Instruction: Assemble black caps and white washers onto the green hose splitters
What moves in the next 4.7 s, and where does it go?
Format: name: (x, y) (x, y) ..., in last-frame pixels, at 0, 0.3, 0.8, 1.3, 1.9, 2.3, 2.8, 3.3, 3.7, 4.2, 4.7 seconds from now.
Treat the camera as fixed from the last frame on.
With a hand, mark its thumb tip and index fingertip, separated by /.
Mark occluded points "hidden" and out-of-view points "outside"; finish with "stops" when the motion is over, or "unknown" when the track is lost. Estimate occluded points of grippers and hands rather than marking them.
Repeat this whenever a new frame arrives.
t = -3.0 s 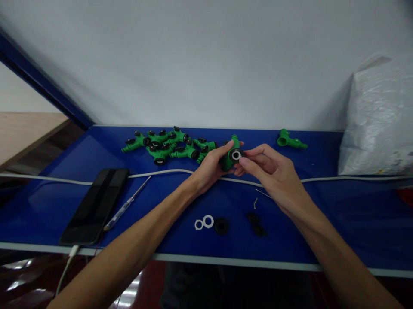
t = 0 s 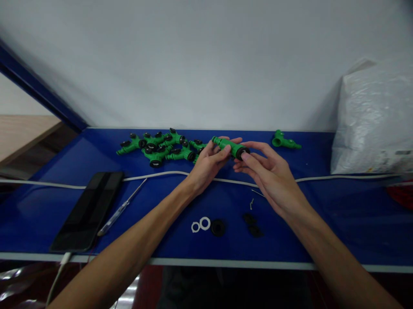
green hose splitter with black cap: (230, 148) (230, 149) (230, 149) (229, 151) (227, 152) (228, 155) (228, 152) (230, 154) stops
left hand: (233, 146)/(229, 141) (234, 148)/(230, 142) (235, 148)/(232, 142) (237, 148)/(235, 145) (232, 144)/(234, 146) (232, 143)/(235, 153) (219, 136)/(230, 151) (233, 144)/(233, 144) (224, 136)/(232, 144) (224, 136)/(232, 144) (224, 139)/(231, 138)
right hand: (241, 154)/(242, 148) (241, 155)/(243, 149) (237, 160)/(241, 152) (234, 160)/(242, 159) (233, 161)/(238, 156) (230, 166)/(233, 154) (232, 163)/(237, 150) (235, 161)/(237, 152) (235, 162)/(236, 153) (234, 163)/(235, 154) (231, 167)/(235, 156)

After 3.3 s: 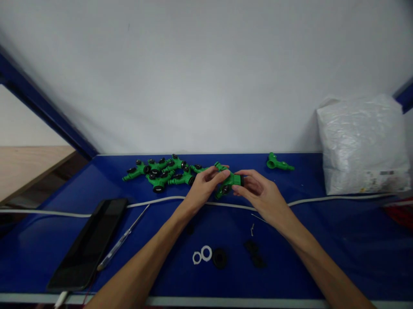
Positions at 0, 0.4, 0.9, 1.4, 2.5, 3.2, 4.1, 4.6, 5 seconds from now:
green hose splitter with black cap: (227, 180) (228, 181) (226, 182) (225, 182) (233, 175) (194, 156) (187, 180) (180, 185) (180, 185)
green hose splitter without cap: (278, 163) (278, 163) (278, 163) (278, 163) (278, 163) (278, 163) (278, 163) (278, 163) (270, 164)
left hand: (230, 171)/(230, 169) (221, 164)/(229, 169) (221, 164)/(230, 169) (221, 166)/(228, 164) (233, 173)/(231, 169) (207, 166)/(198, 160) (178, 194)/(185, 175) (176, 191)/(182, 183) (167, 219)/(172, 211)
right hand: (232, 186)/(234, 177) (232, 187)/(233, 177) (231, 188)/(233, 179) (230, 192)/(232, 180) (233, 187)/(243, 183) (243, 175)/(242, 170) (239, 179)/(234, 178) (238, 179)/(233, 180) (266, 164)/(263, 158)

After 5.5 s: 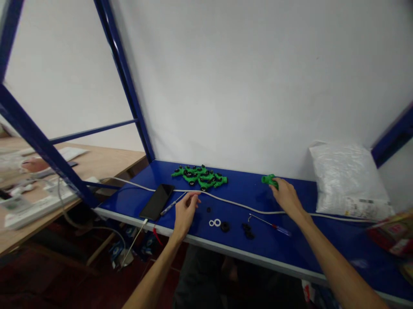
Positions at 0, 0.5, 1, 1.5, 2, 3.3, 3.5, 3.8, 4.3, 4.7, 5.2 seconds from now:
green hose splitter without cap: (270, 181) (238, 201) (242, 178) (240, 180) (231, 180) (233, 184) (234, 183) (233, 183) (232, 185) (232, 184) (233, 179)
black valve knob: (246, 227) (247, 226) (248, 226) (243, 211) (244, 173) (241, 179) (242, 179) (240, 179) (239, 182) (239, 181) (241, 179)
left hand: (199, 194)/(202, 194) (233, 193)/(235, 192) (242, 177)/(241, 176) (239, 178)/(239, 175) (236, 174)/(235, 174) (239, 178)/(240, 180) (240, 178)/(241, 179) (238, 177)/(240, 180) (237, 177)/(239, 182) (242, 182)/(239, 181) (239, 178)/(237, 177)
right hand: (265, 183)/(267, 179) (236, 207)/(235, 203) (245, 223)/(242, 220) (242, 211)/(238, 209) (245, 175)/(245, 173) (241, 182)/(240, 182) (240, 182)/(241, 183) (242, 183)/(237, 179) (240, 185)/(237, 183) (240, 187)/(237, 187) (253, 200)/(252, 200)

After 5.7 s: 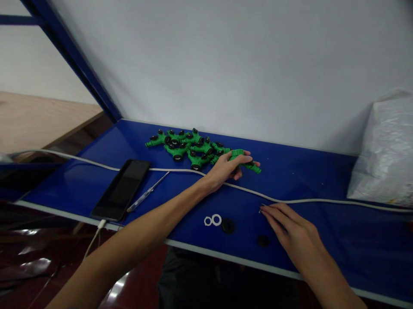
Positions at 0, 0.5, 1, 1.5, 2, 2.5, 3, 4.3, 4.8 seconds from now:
green hose splitter without cap: (242, 159) (242, 159) (242, 162) (242, 166) stops
black valve knob: (250, 163) (250, 164) (249, 166) (250, 171) (250, 172) (251, 173) (250, 174) (250, 172) (251, 169)
small silver screw: (261, 209) (263, 206) (264, 204) (255, 169) (255, 170) (254, 170) stops
left hand: (253, 156)/(251, 155) (253, 156)/(251, 156) (251, 155)/(251, 159) (254, 162)/(252, 163) stops
right hand: (269, 214)/(255, 210) (269, 214)/(257, 211) (269, 206)/(265, 206) (255, 173)/(256, 172) (253, 174)/(257, 173) (255, 172)/(256, 173) (255, 174)/(256, 174) (258, 178)/(252, 176) (290, 204)/(276, 193)

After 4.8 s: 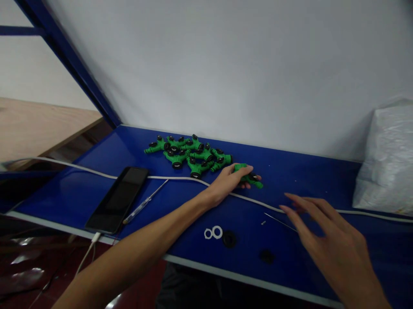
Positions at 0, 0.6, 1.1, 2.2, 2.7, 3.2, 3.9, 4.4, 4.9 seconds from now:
black valve knob: (254, 178) (256, 179) (257, 182) (256, 180) (255, 181) (255, 182) (254, 187) (252, 186) (251, 185)
red-handled screwdriver: (287, 226) (318, 230) (306, 206) (288, 190) (288, 192) (291, 193) (287, 195) (286, 198) (287, 200)
left hand: (257, 166)/(255, 172) (258, 166)/(258, 173) (260, 169)/(257, 176) (256, 168)/(255, 178) (256, 169)/(255, 179) (257, 171)/(254, 177) (248, 169)/(256, 180) (242, 167)/(253, 182) (240, 165)/(252, 180)
right hand: (296, 216)/(280, 204) (323, 248)/(320, 232) (316, 223)/(304, 208) (297, 199)/(285, 191) (295, 196)/(290, 196) (306, 202)/(288, 196) (328, 208)/(285, 196) (326, 212)/(285, 203) (322, 215)/(287, 206)

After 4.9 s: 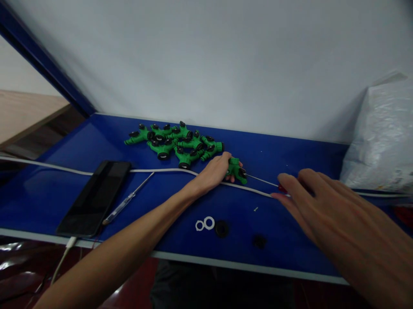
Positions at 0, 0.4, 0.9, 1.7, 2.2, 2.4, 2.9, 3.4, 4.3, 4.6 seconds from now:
red-handled screwdriver: (280, 186) (277, 184) (274, 182) (273, 181) (268, 181) (269, 182) (267, 178) (267, 179) (269, 176) (269, 174)
right hand: (317, 200)/(279, 192) (312, 202)/(279, 189) (305, 198)/(277, 186) (303, 196)/(274, 187) (305, 207)/(266, 181) (301, 204)/(268, 183) (297, 202)/(265, 177) (295, 202)/(265, 175) (302, 195)/(268, 172) (301, 194)/(266, 174)

